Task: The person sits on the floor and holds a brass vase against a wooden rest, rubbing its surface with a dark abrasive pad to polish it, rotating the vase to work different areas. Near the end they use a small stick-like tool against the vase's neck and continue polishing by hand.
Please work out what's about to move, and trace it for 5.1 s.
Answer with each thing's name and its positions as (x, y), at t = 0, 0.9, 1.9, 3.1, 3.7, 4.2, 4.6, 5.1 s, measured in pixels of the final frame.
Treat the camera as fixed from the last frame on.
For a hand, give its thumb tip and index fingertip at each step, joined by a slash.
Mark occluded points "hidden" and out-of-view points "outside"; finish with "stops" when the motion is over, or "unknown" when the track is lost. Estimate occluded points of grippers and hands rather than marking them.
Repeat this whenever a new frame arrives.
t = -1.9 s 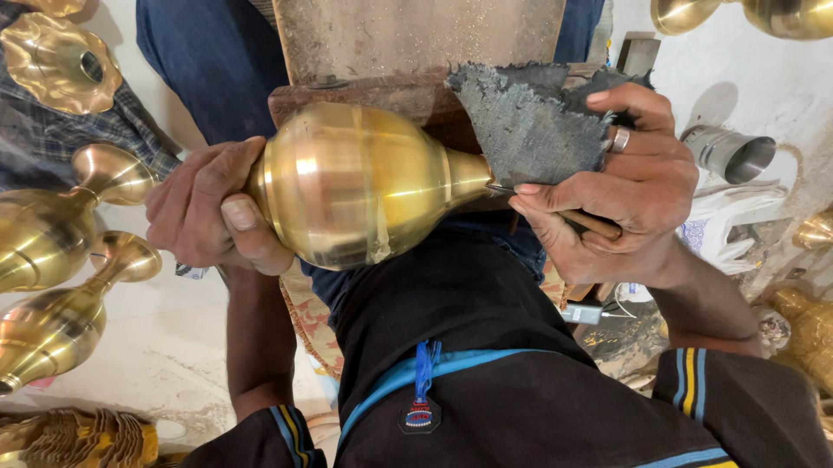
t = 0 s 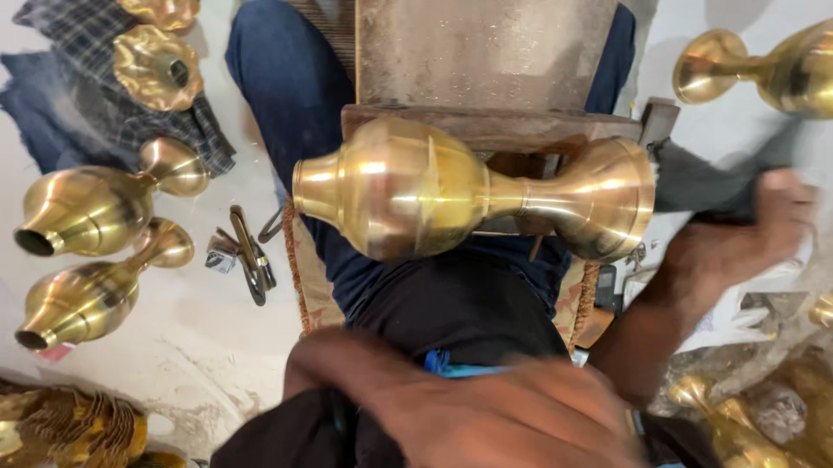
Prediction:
brass vase: (442, 192) (441, 191) (631, 187) outside stops
brass vase: (787, 73) (787, 73) (787, 73) (825, 75) (779, 91) (472, 198) (398, 196) (413, 190)
dark grey abrasive cloth: (716, 182) (637, 208) hidden (662, 249) (637, 255) (683, 230) (637, 248) (671, 202)
small pointed stick-like tool: hidden (634, 268) hidden (671, 291) (667, 275) (709, 263) (717, 224) (716, 237)
left hand: (407, 437)/outside (294, 186)/(310, 136) (779, 351)/(823, 187) outside outside (369, 117)/(326, 138) (264, 158)/(249, 187) (276, 175)/(287, 160)
right hand: (778, 186)/(775, 183) (617, 240)/(602, 237) (683, 211)/(667, 197) (664, 268)/(675, 245) (666, 252)/(681, 227) (705, 248)/(710, 218) (709, 222)/(674, 223) (709, 247)/(674, 223)

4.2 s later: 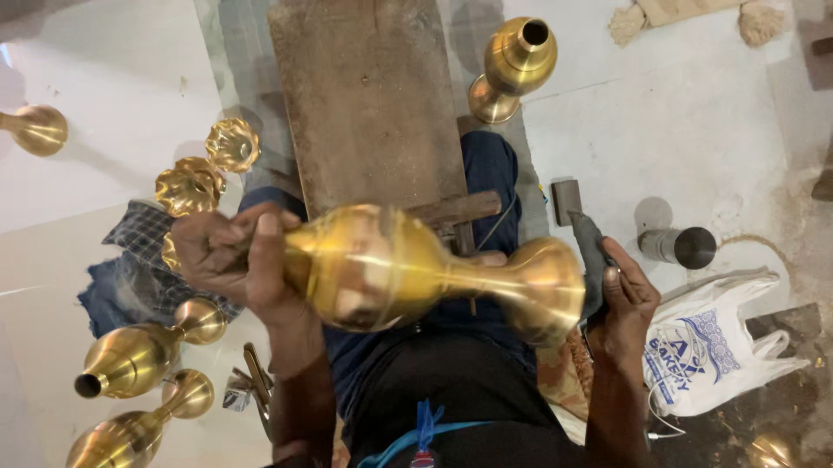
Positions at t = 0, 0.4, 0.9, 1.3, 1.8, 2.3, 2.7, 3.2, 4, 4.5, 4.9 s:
brass vase: (401, 272) (364, 294) (364, 281) (362, 288) stops
dark grey abrasive cloth: (590, 260) (551, 281) (527, 233) (527, 234) (526, 236) (523, 233) (526, 234) (534, 238) (539, 248) stops
small pointed stick-like tool: (622, 279) (596, 244) (562, 246) (562, 254) (548, 260) (541, 266) (537, 279) (540, 285) (546, 287) (543, 282) (545, 290)
left hand: (261, 213)/(238, 226) (244, 275)/(233, 296) (246, 279)/(255, 270) (251, 293)/(270, 271) (249, 290)/(272, 270) (245, 293)/(273, 271) (251, 293)/(267, 274) (257, 291)/(266, 266) (253, 276)/(269, 264) (257, 289)/(267, 260) (256, 269)/(276, 275)
right hand: (609, 268)/(607, 245) (587, 244)/(571, 254) (556, 253)/(540, 247) (539, 255)/(551, 249) (533, 262)/(544, 256) (522, 268)/(529, 261) (514, 276)/(521, 267) (516, 273)/(521, 277) (519, 274)/(530, 283) (517, 268)/(525, 275) (518, 277)/(529, 287)

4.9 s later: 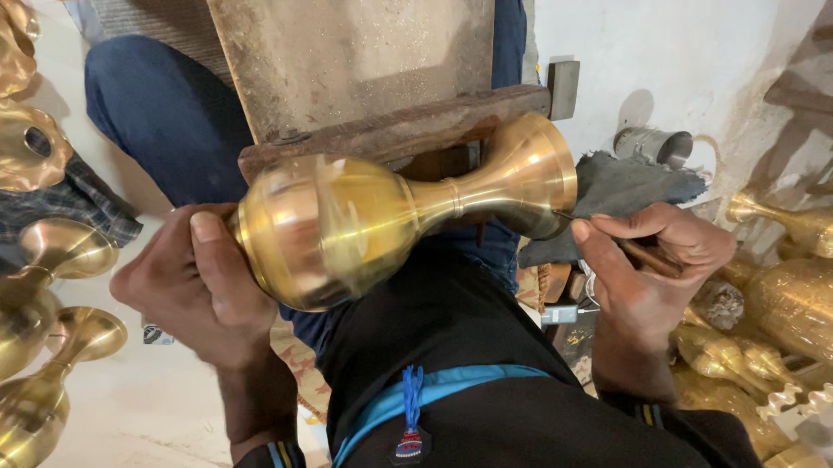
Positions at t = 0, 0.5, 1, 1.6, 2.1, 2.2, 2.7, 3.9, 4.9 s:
dark grey abrasive cloth: (625, 191) (621, 195) (624, 191) (622, 192) (622, 188) (623, 186) (622, 191) (623, 197) (620, 172)
left hand: (211, 225)/(234, 218) (212, 241)/(225, 197) (220, 266)/(217, 193) (215, 247)/(219, 187) (205, 231)/(231, 198) (213, 252)/(218, 189) (212, 228)/(232, 203) (202, 204)/(237, 236) (228, 245)/(225, 191)
right hand: (586, 222)/(601, 237) (586, 223)/(599, 238) (587, 223)/(598, 239) (586, 222)/(597, 237) (584, 221)/(596, 235) (585, 222)/(597, 235) (583, 222)/(597, 235) (583, 225)/(595, 239) (584, 223)/(602, 221)

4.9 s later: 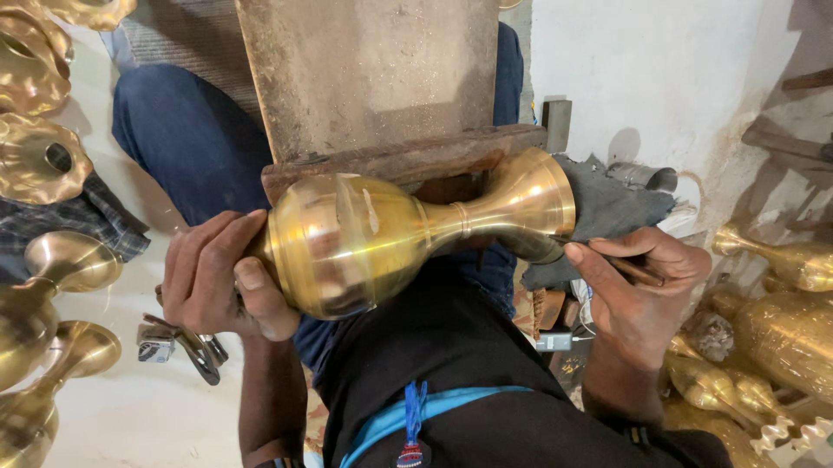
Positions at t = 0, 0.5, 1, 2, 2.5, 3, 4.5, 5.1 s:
left hand: (253, 261)/(249, 211) (250, 245)/(249, 208) (247, 251)/(253, 211) (232, 233)/(258, 218) (240, 256)/(248, 201) (242, 240)/(260, 215) (237, 266)/(252, 207) (234, 229)/(255, 214)
right hand: (577, 250)/(594, 249) (576, 247)/(593, 260) (573, 250)/(593, 269) stops

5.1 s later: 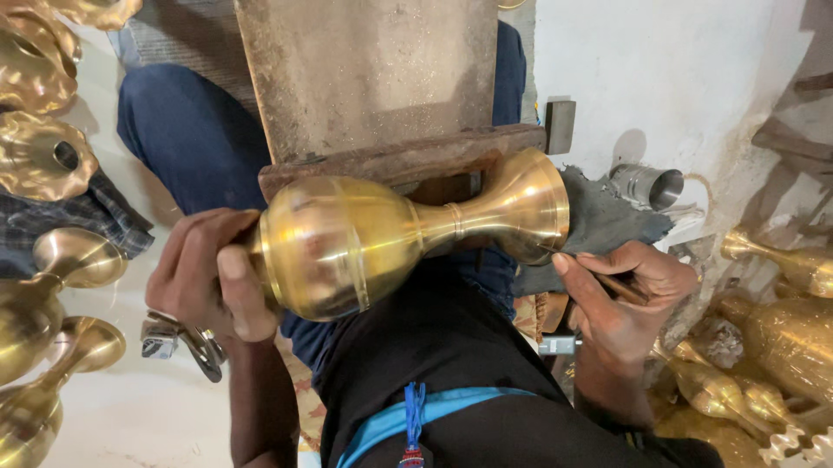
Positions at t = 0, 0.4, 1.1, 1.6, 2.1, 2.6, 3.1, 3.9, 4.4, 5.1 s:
brass vase: (370, 242) (370, 239) (372, 235) (370, 231) (371, 232) (372, 238) (372, 235) (381, 241) (385, 216) (796, 80)
dark grey abrasive cloth: (605, 218) (605, 220) (593, 214) (597, 212) (583, 221) (578, 243) (556, 141) (545, 154) (529, 153) (582, 187)
small pointed stick-like tool: (601, 277) (602, 275) (614, 250) (638, 236) (615, 235) (619, 251) (619, 181) (562, 159) (575, 174) (598, 203)
left hand: (221, 229)/(246, 214) (214, 220)/(256, 240) (240, 270)/(260, 212) (249, 275)/(259, 200) (245, 275)/(260, 203) (242, 280)/(259, 207) (255, 295)/(260, 202) (236, 313)/(266, 211) (263, 254)/(278, 160) outside
right hand: (567, 257)/(586, 273) (569, 253)/(588, 271) (593, 245)/(612, 238) (618, 228)/(626, 218) (594, 234)/(602, 224) (601, 246)/(613, 237) (613, 185)/(617, 158) (590, 143)/(574, 123) (526, 137)/(512, 128) (630, 130)/(593, 125)

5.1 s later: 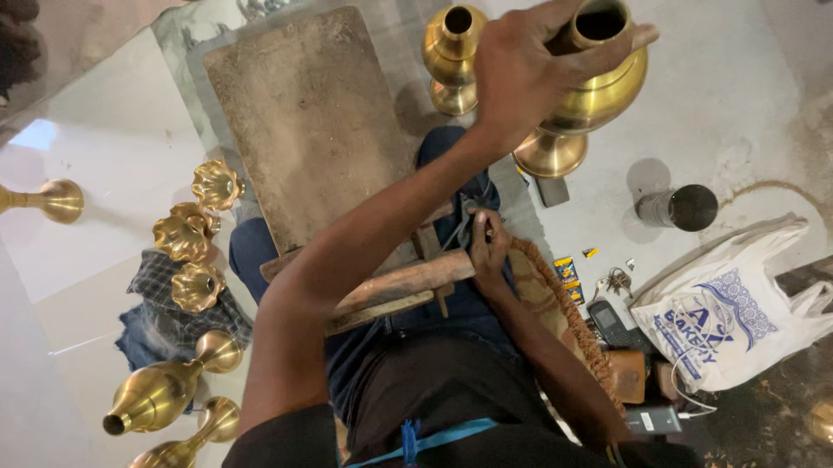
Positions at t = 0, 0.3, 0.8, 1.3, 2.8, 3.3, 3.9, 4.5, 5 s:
brass vase: (583, 85) (570, 70) (524, 85) stops
brass vase: (163, 391) (163, 391) (163, 391) (128, 382) (324, 293) (326, 301) (286, 293) stops
dark grey abrasive cloth: (466, 221) hidden hidden hidden (480, 245) (458, 243) (450, 242) (475, 253) (518, 268)
small pointed stick-like tool: (488, 230) (495, 221) hidden hidden (511, 209) (496, 235) (486, 210) (455, 226) (354, 292)
left hand: (642, 43)/(612, 19) (641, 30)/(611, 4) (534, 165)/(537, 121) (65, 362)/outside (205, 304)/(231, 274) (211, 318)/(245, 285) (336, 318)/(313, 289) (421, 221)/(435, 199) (342, 303)/(333, 287)
right hand: (475, 168)/(459, 172) (480, 149)/(462, 155) (435, 161)/(436, 171) (434, 173)/(439, 181) (499, 192)/(497, 184) (466, 235)/(479, 226) (459, 245)/(470, 258) (491, 256)/(481, 262) (537, 248)/(527, 229)

